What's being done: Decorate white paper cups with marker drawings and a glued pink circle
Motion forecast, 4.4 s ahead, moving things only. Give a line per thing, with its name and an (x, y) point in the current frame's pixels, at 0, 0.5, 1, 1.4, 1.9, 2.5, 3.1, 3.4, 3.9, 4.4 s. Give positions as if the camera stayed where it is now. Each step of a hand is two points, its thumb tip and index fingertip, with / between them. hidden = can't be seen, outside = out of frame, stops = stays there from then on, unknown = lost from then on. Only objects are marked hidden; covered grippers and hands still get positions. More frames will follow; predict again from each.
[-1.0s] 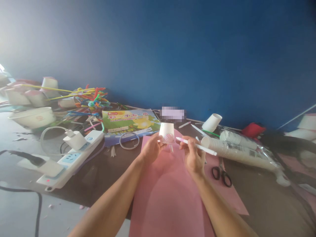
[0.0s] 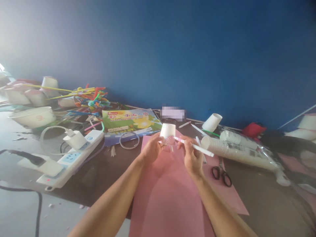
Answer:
white marker with pink tip: (194, 146) (194, 146) (197, 146) (197, 144) (193, 146) (187, 146) (187, 146) (186, 146) (186, 147) (186, 150)
left hand: (165, 137)/(169, 131) (161, 135)/(165, 132) (160, 135)/(164, 133) (160, 134)/(162, 137) (161, 134)/(164, 135) (163, 134)/(169, 133) (163, 136)/(162, 133) (161, 134)/(162, 134) (162, 132)/(165, 132) (167, 136)/(167, 132)
right hand: (187, 141)/(181, 139) (187, 140)/(181, 139) (191, 140)/(184, 138) (191, 140)/(186, 135) (187, 138)/(187, 130) (179, 142)/(182, 132) (180, 142)/(182, 132) (179, 143)/(180, 133) (180, 144)/(179, 135) (178, 147)/(177, 136)

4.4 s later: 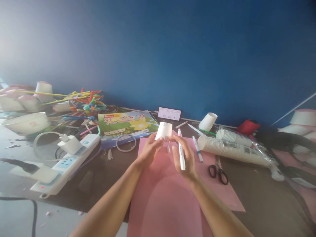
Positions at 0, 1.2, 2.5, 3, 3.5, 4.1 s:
white marker with pink tip: (181, 151) (177, 151) (180, 153) (183, 148) (189, 152) (189, 150)
left hand: (162, 138)/(163, 133) (158, 134)/(163, 127) (160, 136)/(165, 131) (159, 135)/(165, 134) (157, 134)/(165, 134) (157, 133)/(167, 133)
right hand: (174, 148)/(172, 137) (171, 149)/(169, 138) (173, 150)/(173, 137) (177, 145)/(179, 134) (182, 147)/(177, 137) (180, 145)/(175, 141)

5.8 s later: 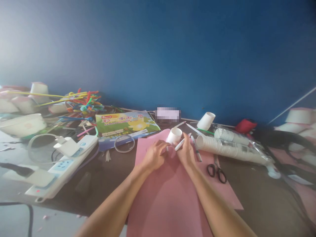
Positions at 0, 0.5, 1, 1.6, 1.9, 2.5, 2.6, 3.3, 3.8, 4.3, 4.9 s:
white marker with pink tip: (182, 143) (183, 143) (194, 146) (190, 142) (188, 141) (183, 141) (182, 141) (186, 137) (185, 138) (184, 139) (203, 132)
small clear marker cap: (167, 149) (163, 144) (159, 137) (158, 139) (159, 139) (163, 141) (163, 141) (170, 142) (170, 143) (169, 144) hidden
left hand: (166, 152)/(172, 145) (167, 150)/(172, 150) (158, 136)/(161, 138) (160, 140)/(159, 137) (160, 140)/(159, 138) (164, 142)/(164, 141) (165, 142)/(166, 142) (168, 142)/(169, 148) (166, 142)/(168, 149) (165, 143)/(166, 153) (159, 138)/(162, 138)
right hand: (175, 143)/(181, 133) (177, 144)/(182, 132) (192, 141)/(182, 135) (181, 139)/(180, 139) (180, 140)/(178, 140) (174, 141)/(172, 144) (174, 141)/(172, 146) (176, 138)/(174, 144) (176, 139)/(173, 146) (174, 141)/(172, 148) (192, 130)/(188, 135)

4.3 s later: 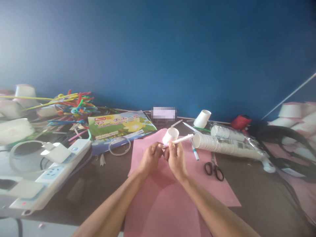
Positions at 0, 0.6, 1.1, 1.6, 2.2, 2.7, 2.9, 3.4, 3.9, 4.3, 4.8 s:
white paper cup with pink drawings: (170, 136) (170, 136) (170, 136) (170, 136) (166, 139) (164, 137) (168, 135) (170, 136) (185, 127) (198, 122) (164, 137)
white marker with pink tip: (180, 140) (207, 131) (179, 141) (189, 151) stops
pink paper sheet: (163, 184) (163, 184) (163, 184) (163, 184) (163, 184) (163, 184) (163, 184) (163, 180) (162, 164) (164, 120) (178, 134)
left hand: (162, 144)/(163, 154) (155, 139)/(159, 139) (157, 143)/(161, 143) (157, 144)/(159, 140) (164, 147)/(161, 134) (162, 146)/(157, 132) (142, 134)/(139, 128) (141, 145)/(140, 139) (128, 135)/(130, 134) (139, 137)/(138, 136) (150, 147)/(152, 141)
right hand: (171, 142)/(169, 149) (188, 130)/(185, 135) (180, 136)/(182, 129) (178, 141)/(182, 126) (168, 136)/(171, 125) (166, 142)/(172, 125) (169, 139)/(176, 126) (170, 140)/(178, 127) (183, 131)/(198, 121) (193, 130)/(214, 118) (165, 142)/(171, 128)

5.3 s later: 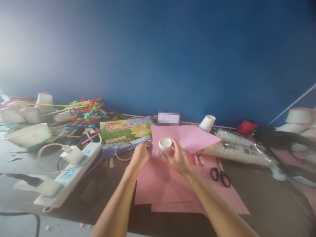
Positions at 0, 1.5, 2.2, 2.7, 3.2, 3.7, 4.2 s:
left hand: (152, 146)/(154, 146) (167, 153)/(166, 142) stops
right hand: (165, 151)/(169, 138) (175, 155)/(171, 143) (173, 158)/(171, 154) stops

